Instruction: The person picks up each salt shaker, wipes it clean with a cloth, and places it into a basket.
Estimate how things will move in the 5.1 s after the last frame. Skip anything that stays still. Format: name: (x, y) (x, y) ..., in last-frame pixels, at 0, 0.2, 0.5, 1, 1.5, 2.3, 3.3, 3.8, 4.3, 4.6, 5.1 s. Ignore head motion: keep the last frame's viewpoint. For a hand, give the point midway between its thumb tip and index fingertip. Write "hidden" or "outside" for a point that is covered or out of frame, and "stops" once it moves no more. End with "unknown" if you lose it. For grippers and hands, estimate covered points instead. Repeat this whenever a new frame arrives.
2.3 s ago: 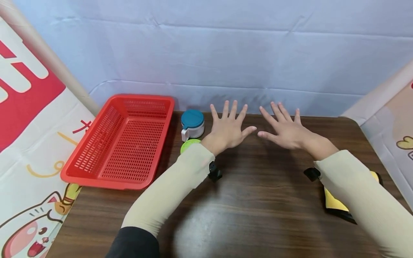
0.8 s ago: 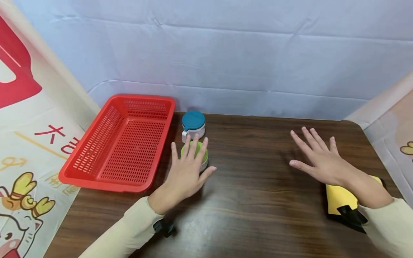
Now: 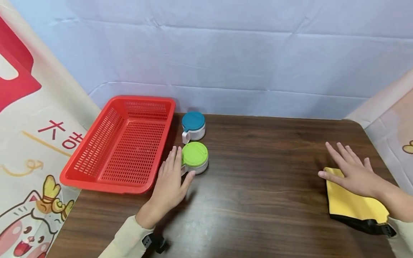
salt shaker with green lid: (195, 158) (195, 158) (195, 158) (195, 158) (195, 158) (195, 158) (195, 159) (197, 160) (202, 157) (207, 153) (216, 148)
yellow cloth with black trim: (355, 201) (355, 201) (355, 201) (355, 201) (355, 201) (355, 201) (354, 200) (351, 199) (341, 196) (332, 190) (323, 179)
left hand: (192, 159) (189, 159) (187, 158) (187, 160) (190, 161) (189, 163) (186, 165) (188, 164) (193, 159) (198, 156) (205, 151)
right hand: (328, 156) (333, 158) (336, 164) (334, 174) (335, 175) (335, 175) (340, 175) (340, 174) (336, 171) (333, 165) (327, 160)

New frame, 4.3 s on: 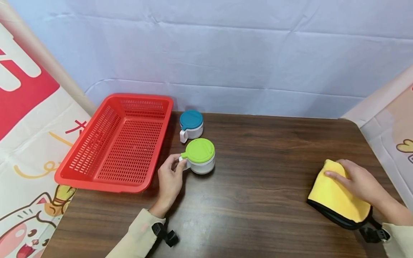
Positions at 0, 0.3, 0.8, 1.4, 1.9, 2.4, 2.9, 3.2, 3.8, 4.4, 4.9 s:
salt shaker with green lid: (201, 156) (206, 152) (213, 148) (223, 144) (233, 142) (240, 140) (245, 139) (248, 137) stops
yellow cloth with black trim: (338, 194) (330, 189) (321, 180) (312, 176) (299, 175) (276, 176) (260, 169) (253, 166) (252, 161) (253, 161) (258, 163)
left hand: (191, 158) (196, 155) (203, 150) (212, 145) (221, 142) (228, 139) (234, 138) stops
right hand: (332, 169) (330, 163) (323, 159) (319, 156) (303, 157) (278, 158) (259, 152) (251, 148) (249, 147) (250, 146) (255, 149)

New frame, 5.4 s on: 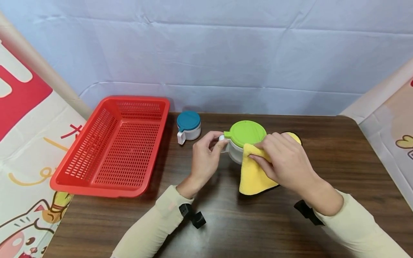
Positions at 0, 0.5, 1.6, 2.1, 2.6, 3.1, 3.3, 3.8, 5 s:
yellow cloth with black trim: (263, 167) (269, 170) (277, 154) (278, 149) (288, 153) (285, 169) (277, 173) (254, 169) (249, 163)
right hand: (258, 150) (268, 150) (280, 133) (279, 129) (290, 134) (285, 150) (274, 157) (245, 153) (243, 144)

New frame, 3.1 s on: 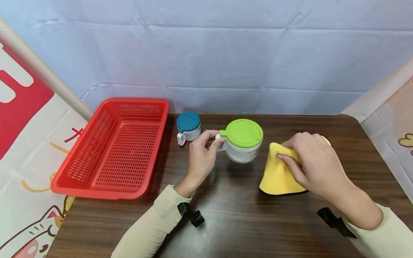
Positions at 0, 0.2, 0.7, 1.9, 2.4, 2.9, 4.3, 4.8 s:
yellow cloth with black trim: (285, 169) (277, 174) (254, 170) (249, 163) (252, 165) (262, 169) (272, 166) (275, 159)
right hand: (285, 151) (274, 158) (245, 154) (242, 144) (248, 149) (256, 154) (271, 146) (275, 138)

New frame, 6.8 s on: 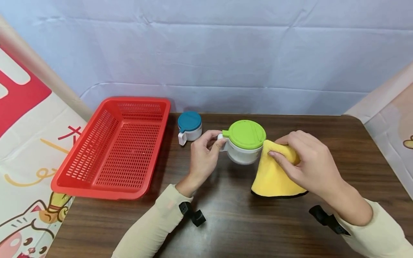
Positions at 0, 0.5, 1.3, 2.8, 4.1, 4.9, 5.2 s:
salt shaker with green lid: (246, 141) (247, 137) (250, 133) (246, 143) (246, 145) stops
yellow cloth with black trim: (277, 171) (252, 172) (249, 166) (271, 170) (278, 159) (282, 149) (286, 150)
right hand: (278, 150) (244, 152) (244, 145) (267, 152) (278, 140) (283, 128) (287, 130)

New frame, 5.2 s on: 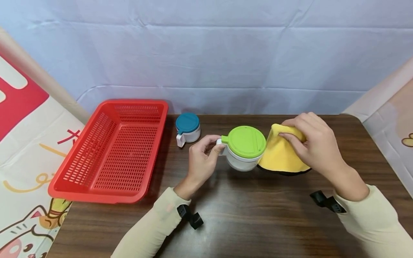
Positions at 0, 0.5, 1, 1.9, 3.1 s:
yellow cloth with black trim: (284, 150) (279, 157) (279, 153) (278, 147) (256, 123)
right hand: (285, 131) (280, 141) (277, 138) (269, 128) (247, 122)

